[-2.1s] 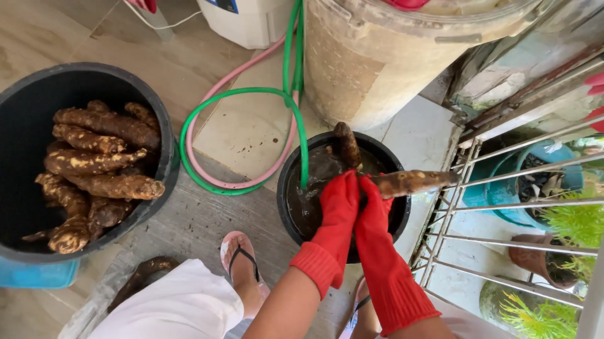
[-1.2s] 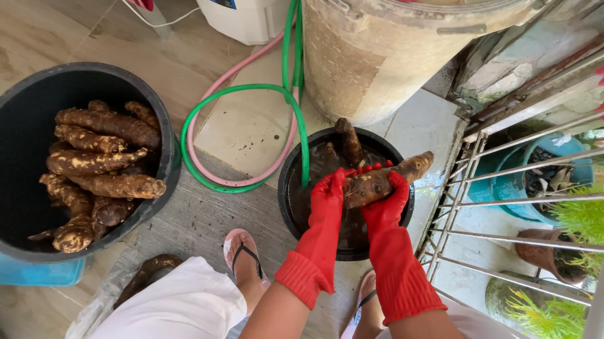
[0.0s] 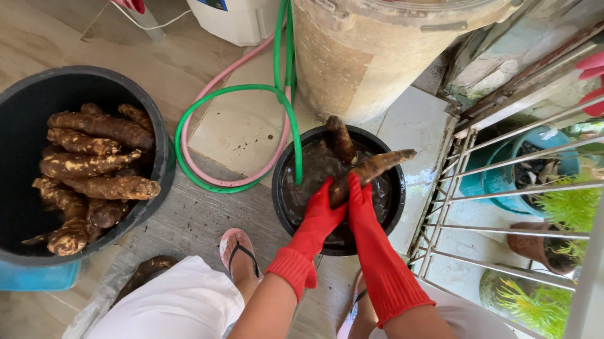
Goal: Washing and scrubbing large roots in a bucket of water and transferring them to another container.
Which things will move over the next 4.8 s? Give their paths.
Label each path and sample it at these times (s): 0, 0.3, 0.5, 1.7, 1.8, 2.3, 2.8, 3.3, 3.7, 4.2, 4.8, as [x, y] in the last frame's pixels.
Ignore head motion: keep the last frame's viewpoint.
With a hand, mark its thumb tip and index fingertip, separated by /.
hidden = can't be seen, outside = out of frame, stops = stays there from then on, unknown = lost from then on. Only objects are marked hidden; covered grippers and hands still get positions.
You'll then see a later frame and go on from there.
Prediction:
long curved mottled cassava root: [368, 171] [361, 169] [353, 167] [354, 170] [356, 170] [354, 182] [348, 186] [363, 179] [359, 189] [364, 189] [356, 183]
left hand: [349, 201]/[335, 181] [357, 202]/[335, 200] [351, 202]/[335, 203] [346, 213]/[322, 197] [348, 211]/[324, 198] [327, 207]/[314, 186] [321, 204]/[310, 202] [340, 206]/[331, 187] [324, 186]/[328, 189] [326, 195]/[324, 190] [338, 215]/[331, 197]
right hand: [342, 167]/[357, 177] [356, 201]/[366, 190] [349, 218]/[357, 200] [348, 212]/[356, 198] [351, 211]/[357, 199] [345, 217]/[357, 196] [344, 211]/[354, 200] [351, 182]/[362, 178] [362, 171]/[361, 176] [346, 179]/[364, 185] [347, 180]/[346, 187]

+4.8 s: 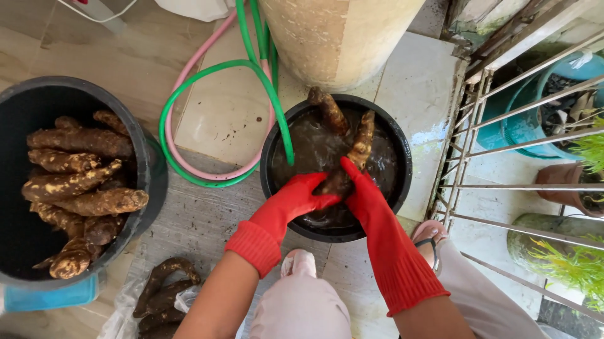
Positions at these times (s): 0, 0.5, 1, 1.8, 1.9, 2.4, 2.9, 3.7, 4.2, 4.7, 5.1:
long curved mottled cassava root: [354, 158] [352, 145] [358, 139] [339, 144] [342, 141] [346, 148] [339, 153] [337, 153] [350, 149] [358, 142] [354, 135]
left hand: [337, 198]/[329, 177] [341, 195]/[332, 155] [335, 177]/[336, 151] [337, 202]/[319, 155] [336, 203]/[319, 157] [335, 207]/[320, 166] [328, 200]/[314, 168] [331, 198]/[325, 175] [341, 174]/[343, 163] [349, 186]/[330, 146] [305, 144]/[328, 161]
right hand: [343, 157]/[345, 162] [365, 138]/[346, 144] [333, 143]/[349, 138] [360, 152]/[355, 136] [342, 152]/[342, 137] [326, 157]/[353, 150] [354, 167]/[360, 148] [351, 132]/[376, 131] [351, 132]/[351, 133] [374, 107]/[379, 122] [369, 118]/[369, 113]

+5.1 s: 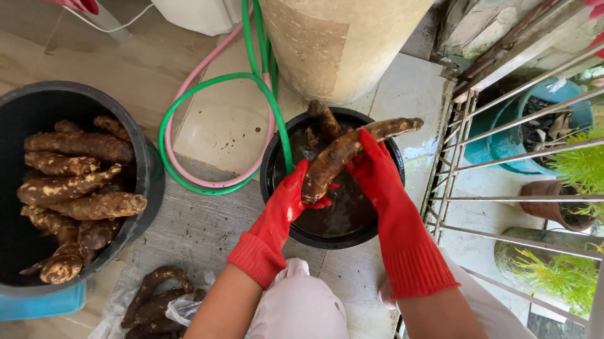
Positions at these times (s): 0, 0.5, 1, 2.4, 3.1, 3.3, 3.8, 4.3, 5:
long curved mottled cassava root: [351, 146] [353, 160] [360, 162] [316, 124] [64, 181] [46, 228] [42, 217] stops
thick dark brown cassava root: [326, 121] [326, 121] [326, 121] [326, 121] [326, 121] [326, 121] [329, 139] [321, 183] [337, 198]
left hand: [303, 155]/[324, 172] [308, 166]/[320, 171] [310, 172]/[311, 175] [333, 182]/[322, 154] [100, 183]/[122, 186] [65, 208]/[64, 224] [323, 138]/[327, 110] [325, 185]/[312, 174] [337, 245]/[317, 201]
right hand: [364, 131]/[364, 127] [354, 138]/[371, 139] [350, 146]/[382, 149] [355, 183]/[366, 165] [355, 184]/[361, 169] [354, 184]/[357, 170] [352, 183]/[359, 168] [343, 181]/[353, 171] [344, 153]/[351, 146]

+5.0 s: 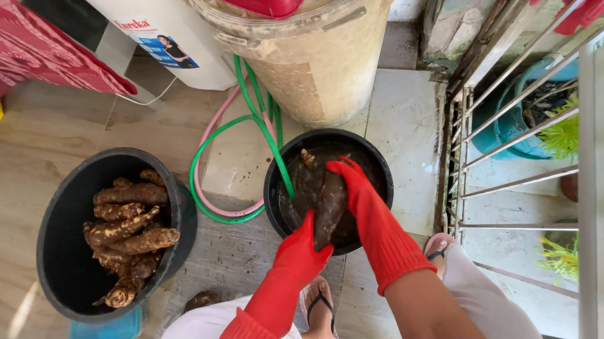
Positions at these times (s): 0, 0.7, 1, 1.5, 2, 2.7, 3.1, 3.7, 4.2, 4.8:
thick dark brown cassava root: [329, 205] [332, 200] [332, 193] [340, 208] [339, 206] [337, 203] [334, 209] [341, 222] [337, 221] [343, 221]
left hand: [331, 246]/[310, 209] [335, 235]/[320, 208] [333, 210]/[317, 196] [343, 200]/[341, 178] [351, 193]/[338, 174] [337, 153]/[329, 152] [316, 150]/[316, 157] [351, 183]/[336, 169] [342, 161]/[334, 159] [352, 173]/[345, 160]
right hand: [327, 164]/[338, 157] [339, 155]/[339, 164] [329, 156]/[345, 170] [345, 173]/[348, 178] [368, 184]/[353, 186] [351, 178]/[330, 189] [334, 188]/[325, 195] [352, 183]/[354, 196] [348, 185]/[359, 190] [340, 194]/[342, 188]

